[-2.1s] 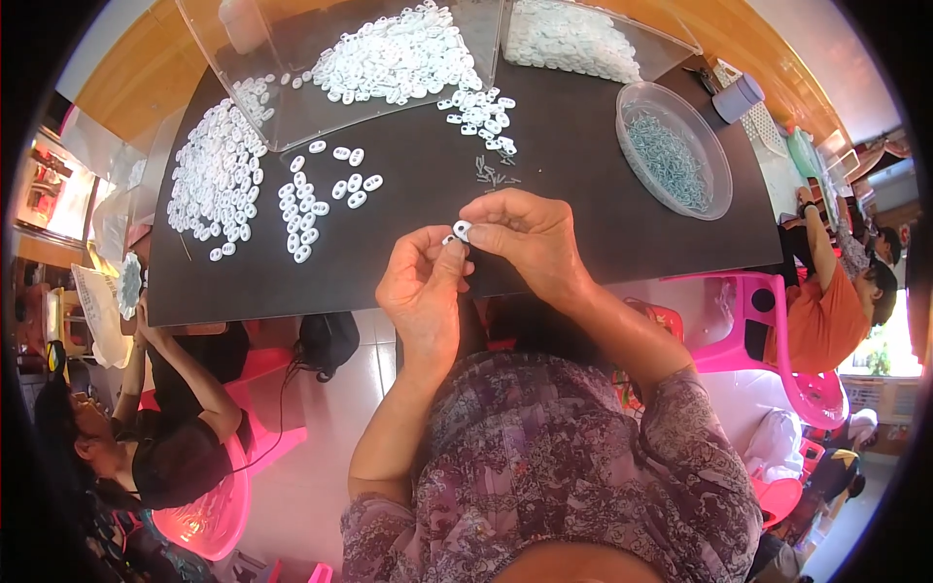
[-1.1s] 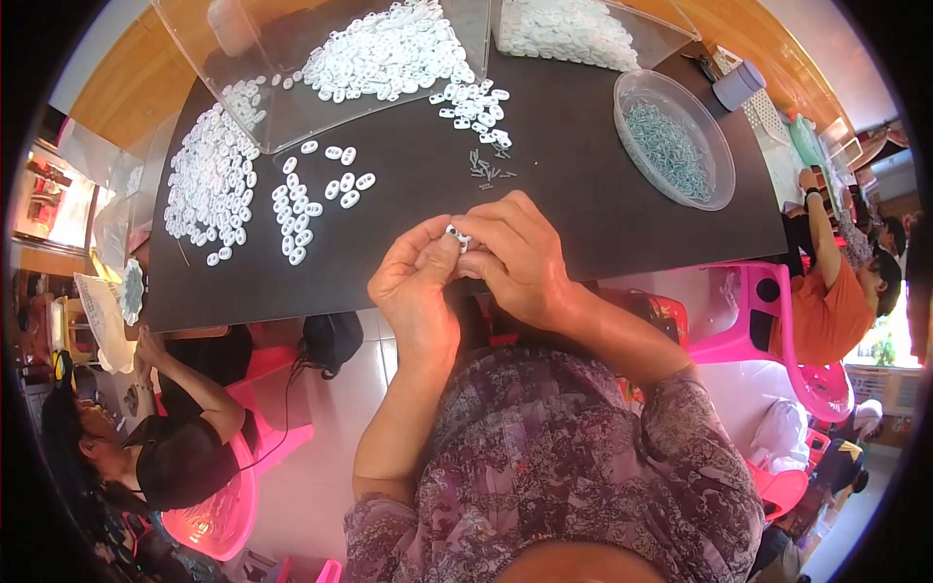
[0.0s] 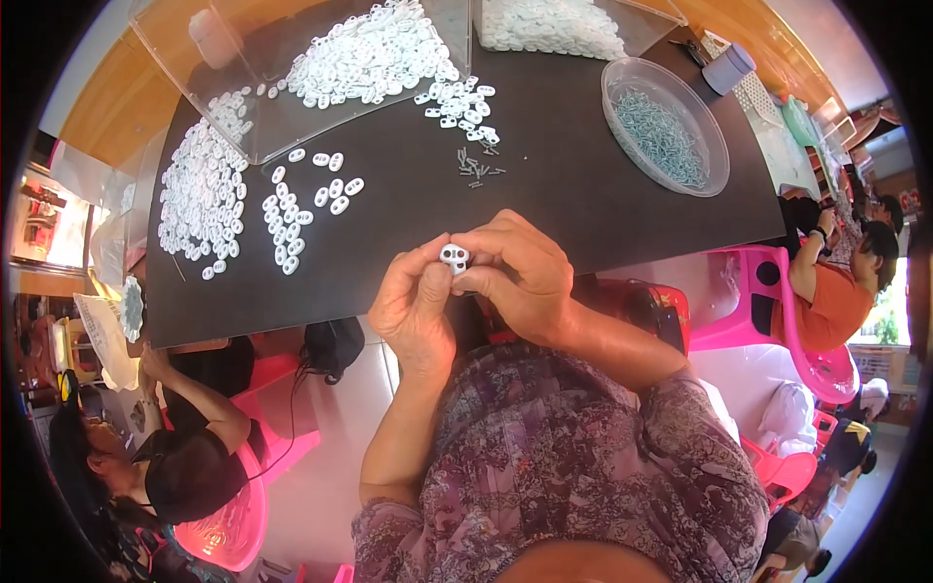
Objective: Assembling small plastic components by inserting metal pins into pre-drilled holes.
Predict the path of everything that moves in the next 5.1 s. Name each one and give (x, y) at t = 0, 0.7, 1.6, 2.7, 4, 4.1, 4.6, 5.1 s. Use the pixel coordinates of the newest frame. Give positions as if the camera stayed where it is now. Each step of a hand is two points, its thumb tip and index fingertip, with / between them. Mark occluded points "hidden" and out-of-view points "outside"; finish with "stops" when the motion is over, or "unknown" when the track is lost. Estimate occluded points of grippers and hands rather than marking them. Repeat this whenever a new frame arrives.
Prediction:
white oval plastic shell: (453, 254) (448, 262) (446, 273) hidden hidden hidden hidden hidden
left hand: (443, 263)/(441, 239) (430, 269)/(431, 255) (432, 281)/(437, 266) (426, 187)/(428, 178) (447, 146)/(455, 135) (455, 141)/(462, 129) (476, 136)/(478, 129) (467, 156)/(464, 147)
right hand: (464, 271)/(462, 244) (455, 281)/(455, 251) (456, 283)/(454, 258) (577, 9)/outside (505, 171)/(511, 171) (508, 174)/(515, 172) (512, 166)/(516, 161) (514, 170)/(515, 158)

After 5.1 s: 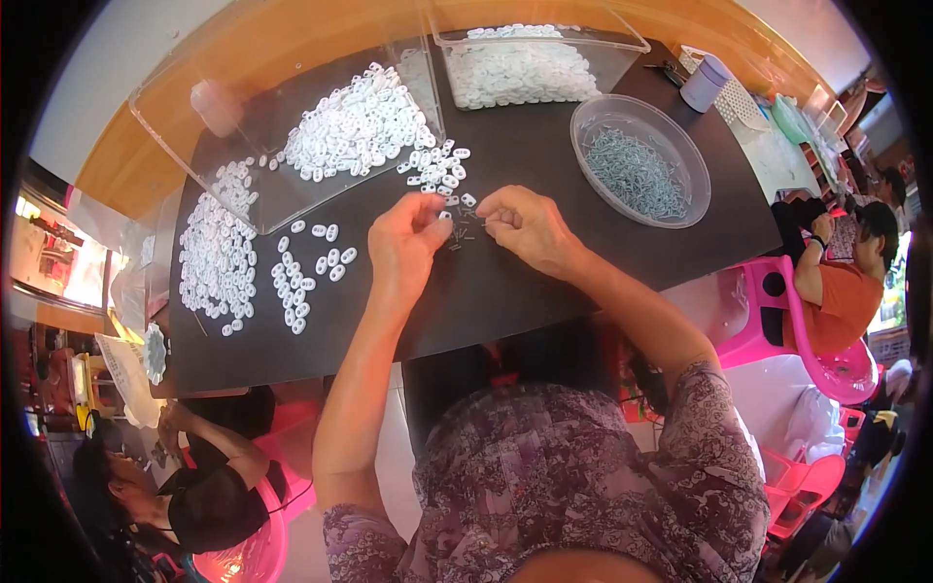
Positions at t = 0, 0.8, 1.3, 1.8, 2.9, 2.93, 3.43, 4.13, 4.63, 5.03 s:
white plastic inner piece: (443, 217) (427, 285) (427, 297) hidden (425, 306) (427, 306) (424, 305) stops
small metal pin: (478, 216) (439, 284) (437, 294) (437, 295) (431, 302) (433, 303) (432, 303) (434, 308) hidden hidden
left hand: (446, 220)/(442, 211) (425, 288)/(428, 277) (426, 296)/(428, 291) unknown
right hand: (491, 227)/(490, 215) (449, 283)/(447, 273) (447, 291)/(446, 275) (448, 295)/(444, 280) (442, 302)/(436, 290) (442, 302)/(437, 290) (444, 305)/(437, 294) (443, 301)/(442, 298) (439, 301)/(435, 295) (438, 306)/(439, 303)

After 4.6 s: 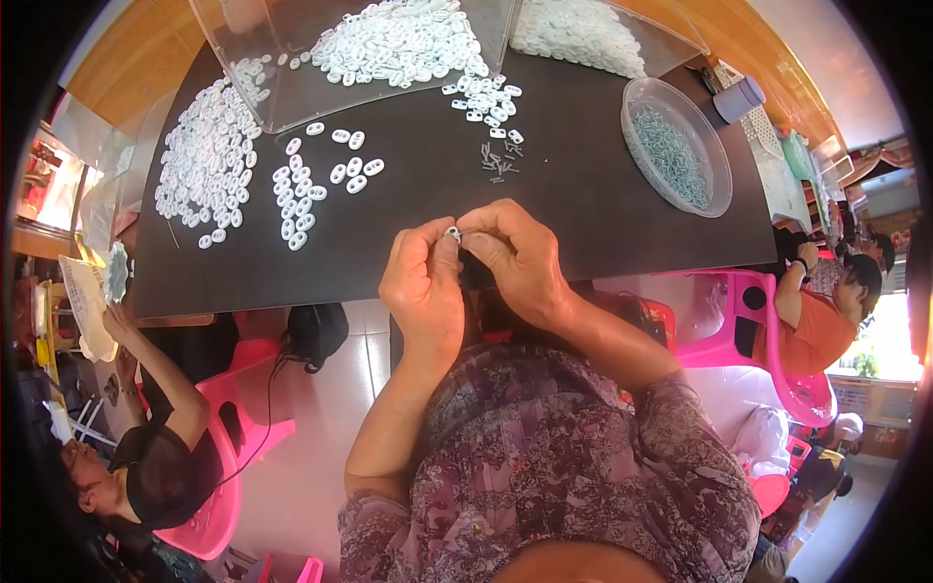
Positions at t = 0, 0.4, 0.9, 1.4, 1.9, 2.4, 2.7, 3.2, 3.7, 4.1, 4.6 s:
white plastic inner piece: (452, 233) (451, 235) (449, 231) (443, 216) (445, 220) (447, 219) (450, 222) (446, 228) (463, 239) stops
small metal pin: hidden hidden hidden (453, 215) (455, 220) (458, 218) (458, 226) (459, 231) (459, 237) stops
white oval plastic shell: hidden hidden hidden hidden hidden (494, 182) (467, 210) (475, 223) (481, 224) stops
left hand: (448, 237)/(449, 227) (449, 239)/(450, 229) (448, 233)/(450, 224) (440, 216)/(441, 204) (441, 222)/(445, 211) (442, 217)/(446, 210) (445, 219)/(451, 215) (440, 226)/(444, 220) (454, 234)/(463, 231) (445, 235)/(450, 228) (450, 240)/(452, 233)
right hand: (473, 235)/(470, 228) (470, 240)/(470, 238) (466, 234)/(465, 233) (529, 106)/(530, 107) (521, 115)/(531, 114) (501, 182)/(493, 175) (480, 207)/(474, 197) (486, 233)/(478, 216) stops

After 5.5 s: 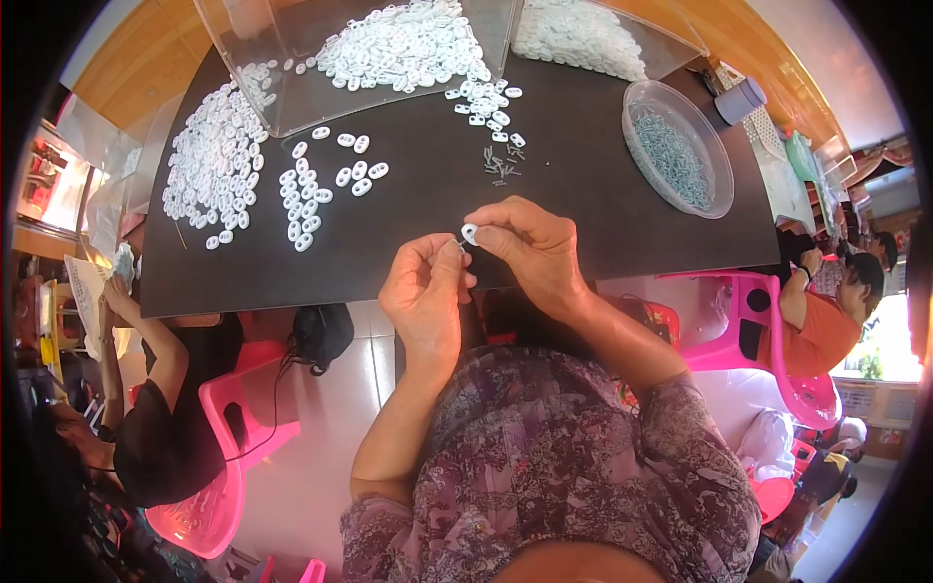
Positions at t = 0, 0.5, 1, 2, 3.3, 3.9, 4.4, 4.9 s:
white plastic inner piece: (459, 245) (465, 243) (463, 246) (476, 253) (464, 260) (457, 271) stops
white oval plastic shell: (469, 233) (467, 235) (465, 239) (473, 241) (462, 250) (455, 259) stops
left hand: (450, 243)/(452, 242) (457, 243)/(459, 236) (462, 249)/(458, 228) (463, 248)/(460, 231) (447, 260)/(448, 239) (440, 269)/(440, 251) (437, 274)/(443, 260) (434, 268)/(438, 262)
right hand: (482, 234)/(475, 224) (481, 237)/(471, 227) (483, 241)/(471, 228) (484, 259)/(481, 232) (469, 268)/(470, 240) (464, 277)/(464, 247) (461, 284)/(464, 256) (458, 277)/(463, 252)

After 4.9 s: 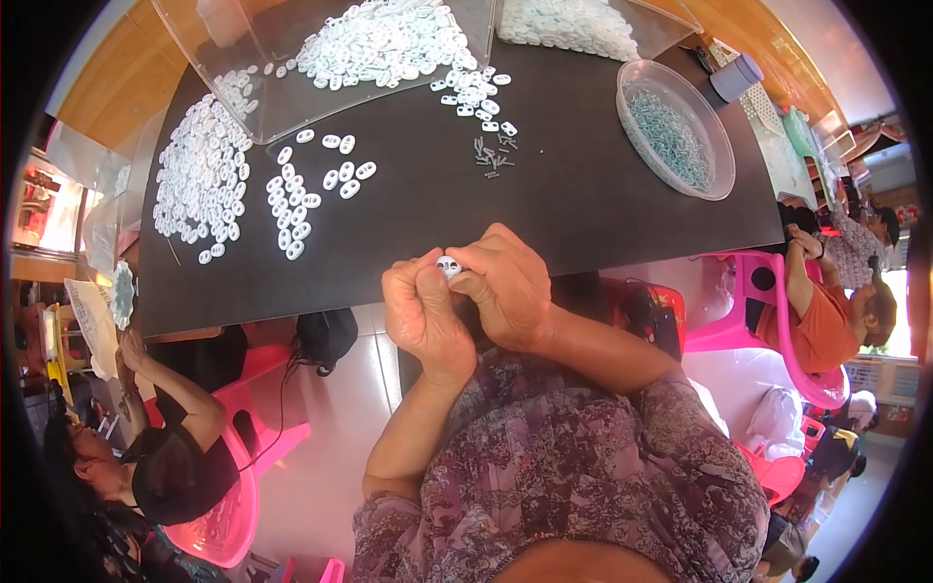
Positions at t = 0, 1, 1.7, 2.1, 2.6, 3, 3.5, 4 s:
white plastic inner piece: (449, 271) (449, 294) (448, 274) hidden hidden hidden hidden hidden
white oval plastic shell: (448, 264) (449, 288) (448, 270) (588, 33) hidden hidden hidden hidden
left hand: (428, 270)/(433, 263) (437, 304)/(438, 286) (431, 283)/(430, 264) (456, 211)/(462, 193) (472, 188)/(483, 173) (471, 196)/(481, 178) (472, 197)/(476, 182) (462, 198)/(469, 183)
right hand: (454, 277)/(457, 252) (455, 289)/(454, 274) (448, 275)/(455, 263) (595, 46)/(596, 31) (579, 7)/outside (518, 153)/(518, 147) (517, 156)/(524, 155) (523, 164)/(528, 159)

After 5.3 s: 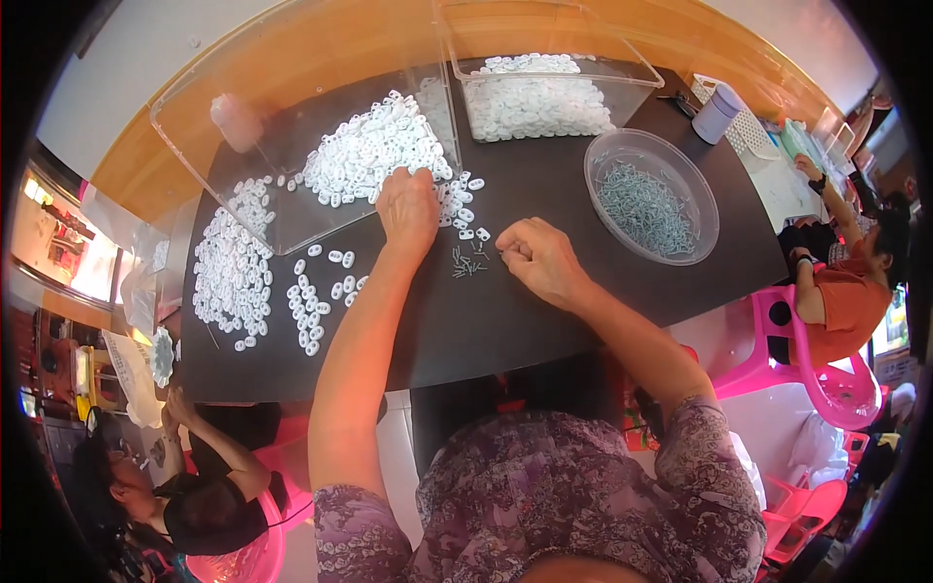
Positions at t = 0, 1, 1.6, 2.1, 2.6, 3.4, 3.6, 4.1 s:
white plastic inner piece: hidden hidden hidden (434, 285) (437, 315) (435, 329) stops
small metal pin: hidden hidden hidden (502, 252) (454, 316) (447, 327) stops
left hand: (428, 190)/(423, 182) (453, 229)/(460, 218) (457, 224)/(455, 218) (437, 287)/(436, 279) (443, 319)/(443, 306) (440, 335)/(438, 323) stops
right hand: (510, 254)/(511, 247) (509, 251)/(505, 244) (509, 253)/(508, 247) (510, 256)/(505, 251) (460, 317)/(457, 302) (454, 326)/(453, 310) (453, 328)/(451, 314) (450, 329)/(447, 316)

